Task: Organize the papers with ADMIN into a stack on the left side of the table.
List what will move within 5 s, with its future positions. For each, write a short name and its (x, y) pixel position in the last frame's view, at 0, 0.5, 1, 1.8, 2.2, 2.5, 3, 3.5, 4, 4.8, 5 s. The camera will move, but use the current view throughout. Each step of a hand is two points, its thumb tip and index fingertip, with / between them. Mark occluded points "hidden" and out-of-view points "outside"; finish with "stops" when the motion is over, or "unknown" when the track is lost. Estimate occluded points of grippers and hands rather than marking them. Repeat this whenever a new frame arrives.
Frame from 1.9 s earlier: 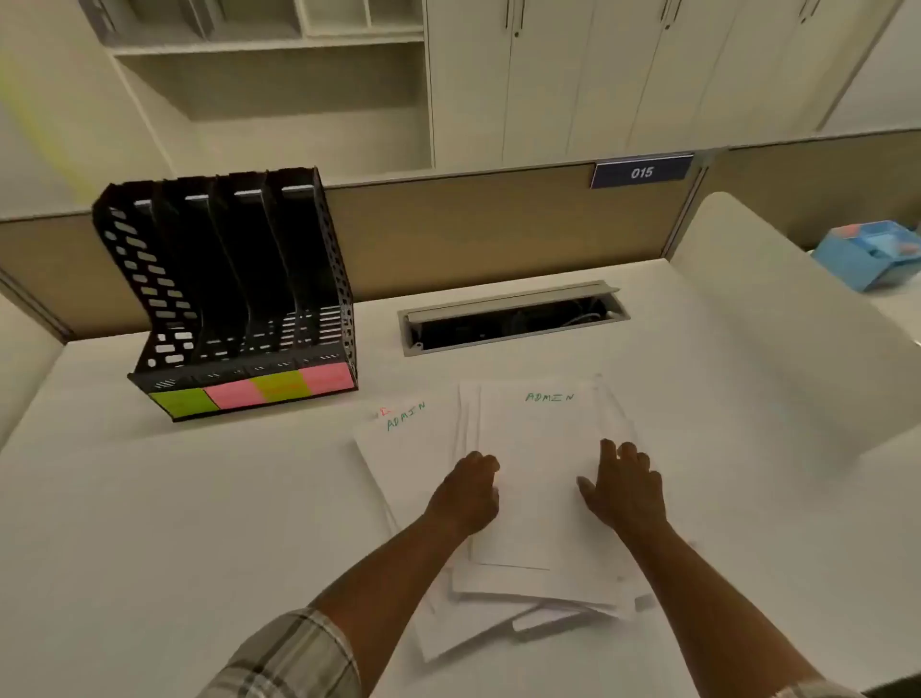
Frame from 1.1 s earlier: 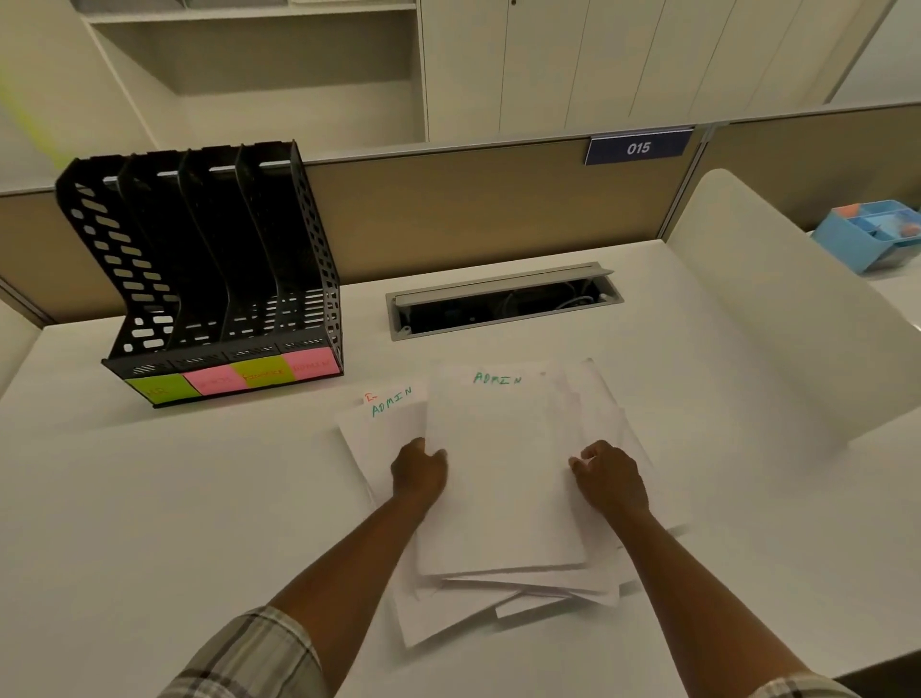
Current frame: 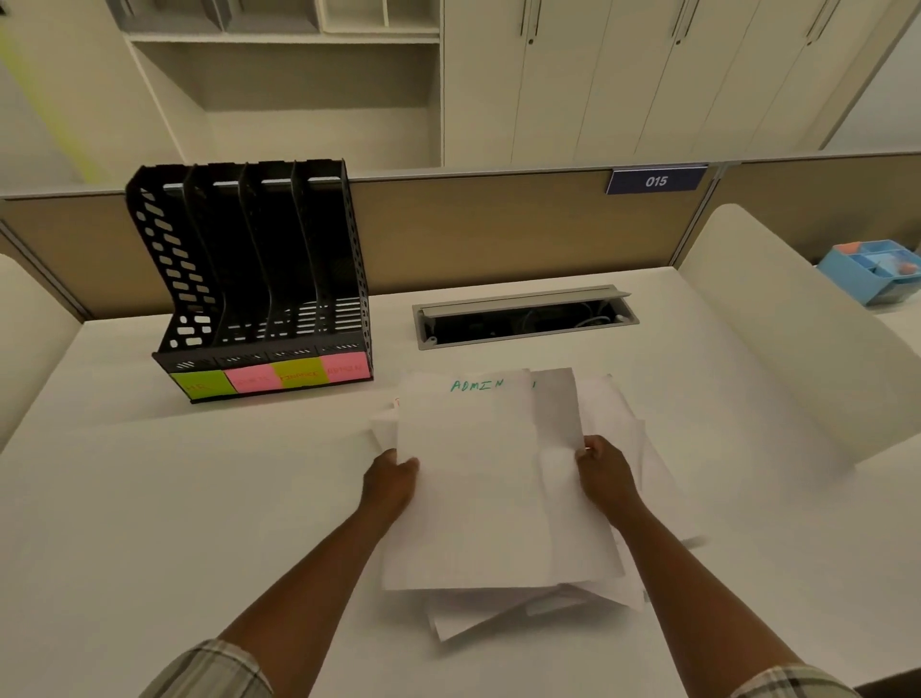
white sheet marked ADMIN: (469, 479) (511, 478) (538, 483) (494, 477) (398, 492) (362, 498) (283, 504) (270, 514) hidden hidden hidden
white sheet marked ADMIN: (386, 429) (386, 429) (423, 475) (342, 510) hidden hidden hidden hidden hidden hidden hidden
white sheet marked ADMIN: hidden hidden hidden hidden hidden (440, 427) (426, 515) (376, 511) (328, 516) (308, 522) (296, 524)
white papers marked ADMIN: hidden hidden hidden hidden hidden hidden hidden (385, 486) (385, 486) (391, 494) (375, 510)
left hand: (413, 457)/(405, 455) (449, 463)/(443, 460) (391, 442)/(392, 441) (281, 464)/(287, 459) (312, 481)/(324, 468) (289, 462)/(300, 477) (224, 514)/(215, 499) (234, 519)/(231, 504) (247, 511)/(246, 496) (248, 524)/(221, 500) (249, 529)/(220, 465)
right hand: (585, 453)/(573, 450) (547, 463)/(549, 454) (581, 477)/(576, 462) (539, 473)/(525, 454) (439, 477)/(438, 451) (400, 473)/(423, 452) (373, 485)/(412, 448) (325, 481)/(331, 449) (252, 500)/(280, 469) (399, 496)/(394, 494) (362, 474)/(373, 469)

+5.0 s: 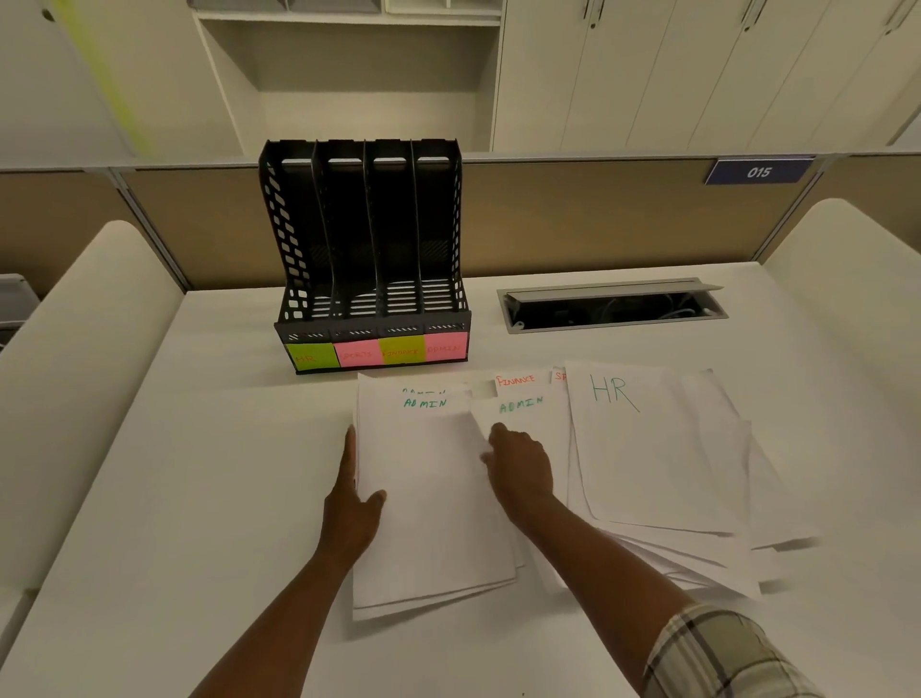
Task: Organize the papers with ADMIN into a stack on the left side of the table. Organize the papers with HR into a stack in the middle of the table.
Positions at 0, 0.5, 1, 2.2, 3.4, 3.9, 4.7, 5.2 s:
white papers marked ADMIN: (530, 482) (450, 495) (416, 469) (332, 443) (249, 472) stops
white sheet marked HR: (648, 446) (648, 446) (648, 446) (648, 446) (648, 446) (632, 451) (620, 452) (527, 431)
left hand: (382, 494)/(356, 432) (408, 488)/(392, 464) (367, 479)/(338, 428) (259, 452)/(253, 452) (485, 439)/(485, 434) (596, 452)/(583, 434) (569, 444)/(562, 430) (484, 450)/(460, 431)
right hand: (485, 450)/(495, 445) (390, 444)/(405, 424) (465, 420)/(484, 415) (393, 436)/(392, 434) (512, 436)/(514, 431) (653, 466)/(701, 448) (714, 433)/(701, 465) (696, 457)/(714, 443)

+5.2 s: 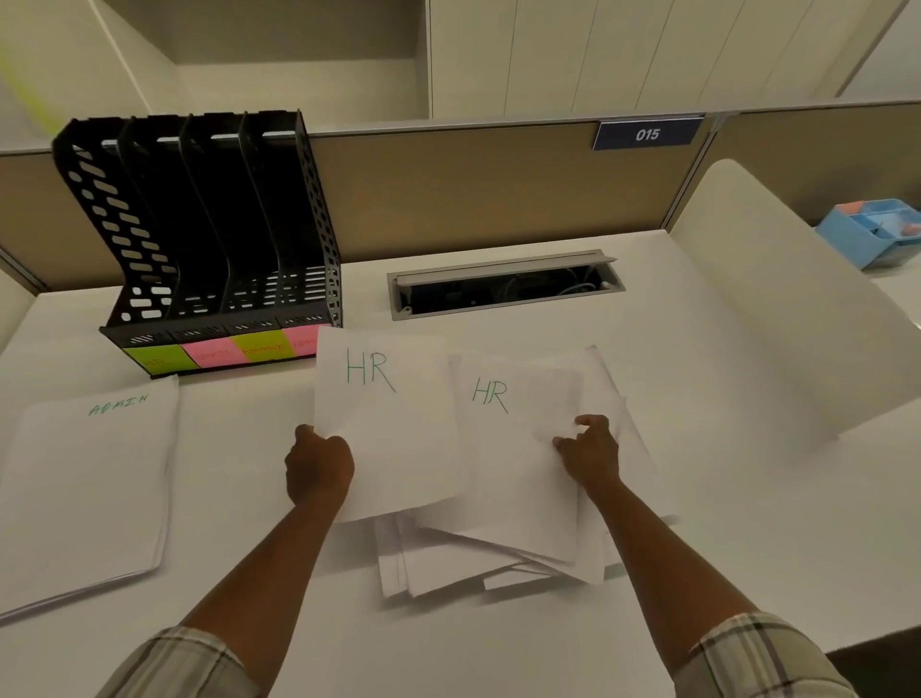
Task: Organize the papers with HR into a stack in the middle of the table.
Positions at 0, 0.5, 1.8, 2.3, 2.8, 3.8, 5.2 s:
white sheet marked HR: (391, 425) (386, 445) hidden hidden hidden hidden hidden
white sheet marked HR: (515, 453) (555, 427) (394, 468) (381, 462) (327, 464) hidden hidden
white papers marked HR: hidden hidden (531, 441) (517, 416) (421, 434) (413, 367) (219, 452)
left hand: (325, 451)/(308, 431) (312, 443)/(311, 434) (343, 441)/(342, 436) (324, 436)/(318, 439) (318, 431)/(309, 431) (362, 394)/(351, 365) (239, 451)/(235, 426)
right hand: (557, 441)/(579, 425) (623, 404)/(620, 403) (545, 442)/(586, 432) (586, 419)/(582, 418) (494, 431)/(487, 430) (472, 385)/(476, 367) (339, 416)/(342, 407)

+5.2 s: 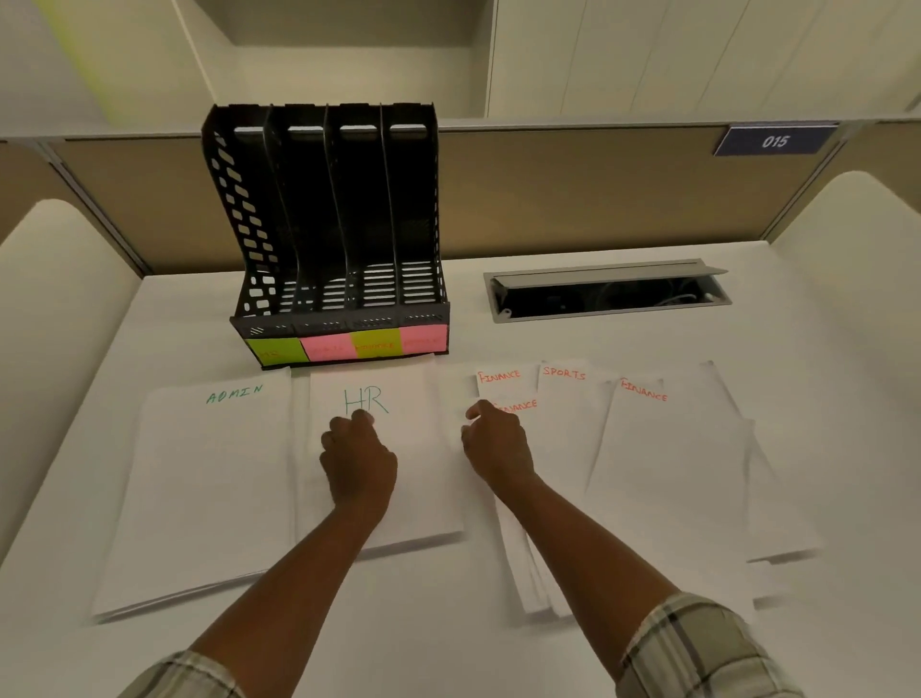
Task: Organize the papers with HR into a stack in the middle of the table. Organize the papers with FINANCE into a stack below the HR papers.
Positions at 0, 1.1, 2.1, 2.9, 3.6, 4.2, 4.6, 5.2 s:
white sheet marked FINANCE: (673, 482) (627, 470) (457, 470) (408, 488) hidden hidden hidden hidden
white sheet marked FINANCE: hidden hidden (629, 438) (509, 429) (438, 492) (423, 491) (421, 490) hidden
white sheet marked FINANCE: (547, 461) (547, 461) (547, 461) (547, 461) (547, 461) (598, 490) (609, 430) (454, 496)
left hand: (373, 452)/(368, 426) (593, 445)/(581, 433) (404, 466)/(378, 444) (392, 467)/(395, 471) (389, 475)/(382, 467) (366, 485)/(359, 467) (361, 488)/(339, 465) (354, 473)/(366, 477)
right hand: (472, 423)/(471, 413) (729, 460)/(736, 452) (716, 433)/(698, 429) (578, 429)/(584, 451) (482, 469)/(504, 438) (635, 464)/(654, 449) (663, 416)/(655, 423) (496, 449)/(502, 437)

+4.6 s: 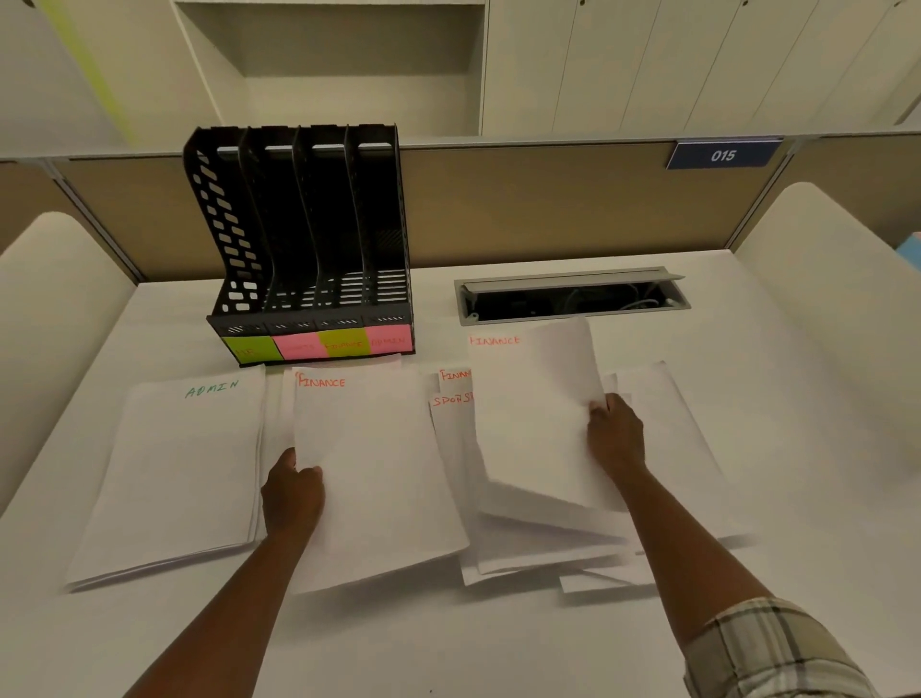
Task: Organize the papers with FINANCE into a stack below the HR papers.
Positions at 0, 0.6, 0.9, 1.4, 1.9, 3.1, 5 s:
white sheet marked FINANCE: (544, 417) (383, 470) (369, 472) (365, 436) (369, 417) (294, 480) hidden
white papers marked FINANCE: (455, 379) (455, 379) (455, 379) (456, 380) (452, 364) (430, 451) (352, 584)
left hand: (311, 470)/(294, 451) (304, 455)/(318, 461) (335, 474)/(322, 459) (314, 457)/(305, 438) (316, 449)/(310, 431) (307, 462)/(313, 447) (292, 583)/(279, 585)
right hand: (599, 406)/(594, 413) (439, 435)/(448, 426) (423, 438)/(444, 425) (470, 380)/(462, 362) (459, 344)/(455, 342) (368, 331)/(355, 338) (413, 523)/(425, 531)

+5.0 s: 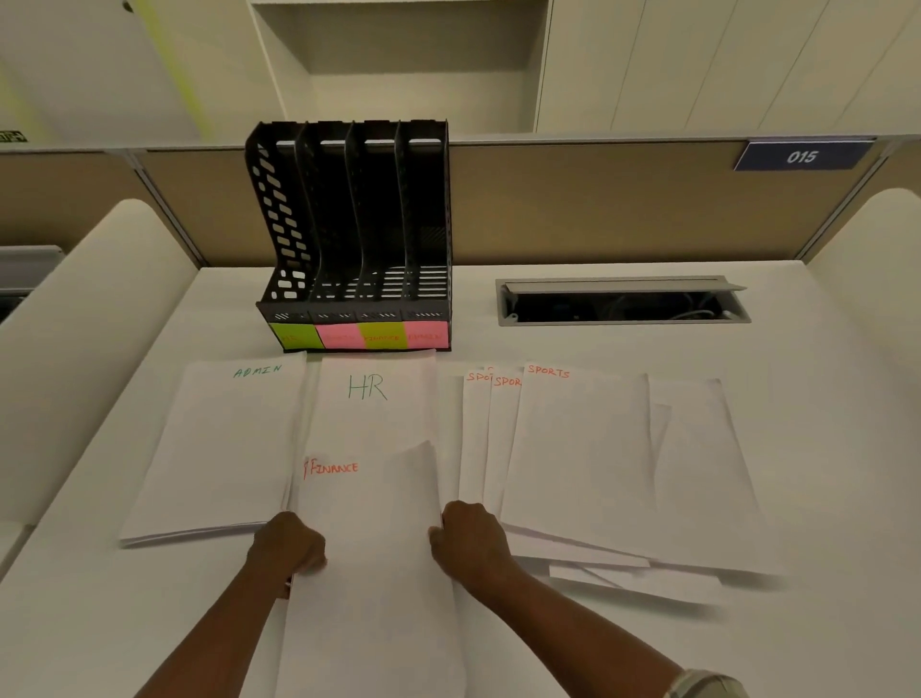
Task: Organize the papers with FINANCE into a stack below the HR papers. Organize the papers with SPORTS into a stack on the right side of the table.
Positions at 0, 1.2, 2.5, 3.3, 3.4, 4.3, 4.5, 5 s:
white papers marked FINANCE: (371, 576) (405, 580) stops
white papers marked SPORTS: (580, 458) (614, 448) (461, 433) (426, 465) (421, 464) (476, 470) (471, 465) (533, 456)
white sheet marked SPORTS: hidden hidden (560, 459) (503, 437) (485, 452) hidden hidden hidden
white sheet marked SPORTS: hidden hidden hidden (618, 434) (618, 434) (593, 471) (590, 464) (596, 428)
left hand: (316, 566)/(304, 566) (533, 449)/(513, 437) (372, 458)/(366, 440) (394, 469)/(421, 435) (403, 446)/(422, 435) (406, 464)/(398, 437) (401, 457)/(393, 428) (474, 442)/(456, 428)
right hand: (435, 521)/(447, 531) (644, 468)/(652, 466) (588, 456)/(609, 446) (563, 425)/(564, 435) (544, 436)/(547, 445) (647, 485)/(652, 484) (648, 467)/(642, 462) (594, 459)/(578, 465)

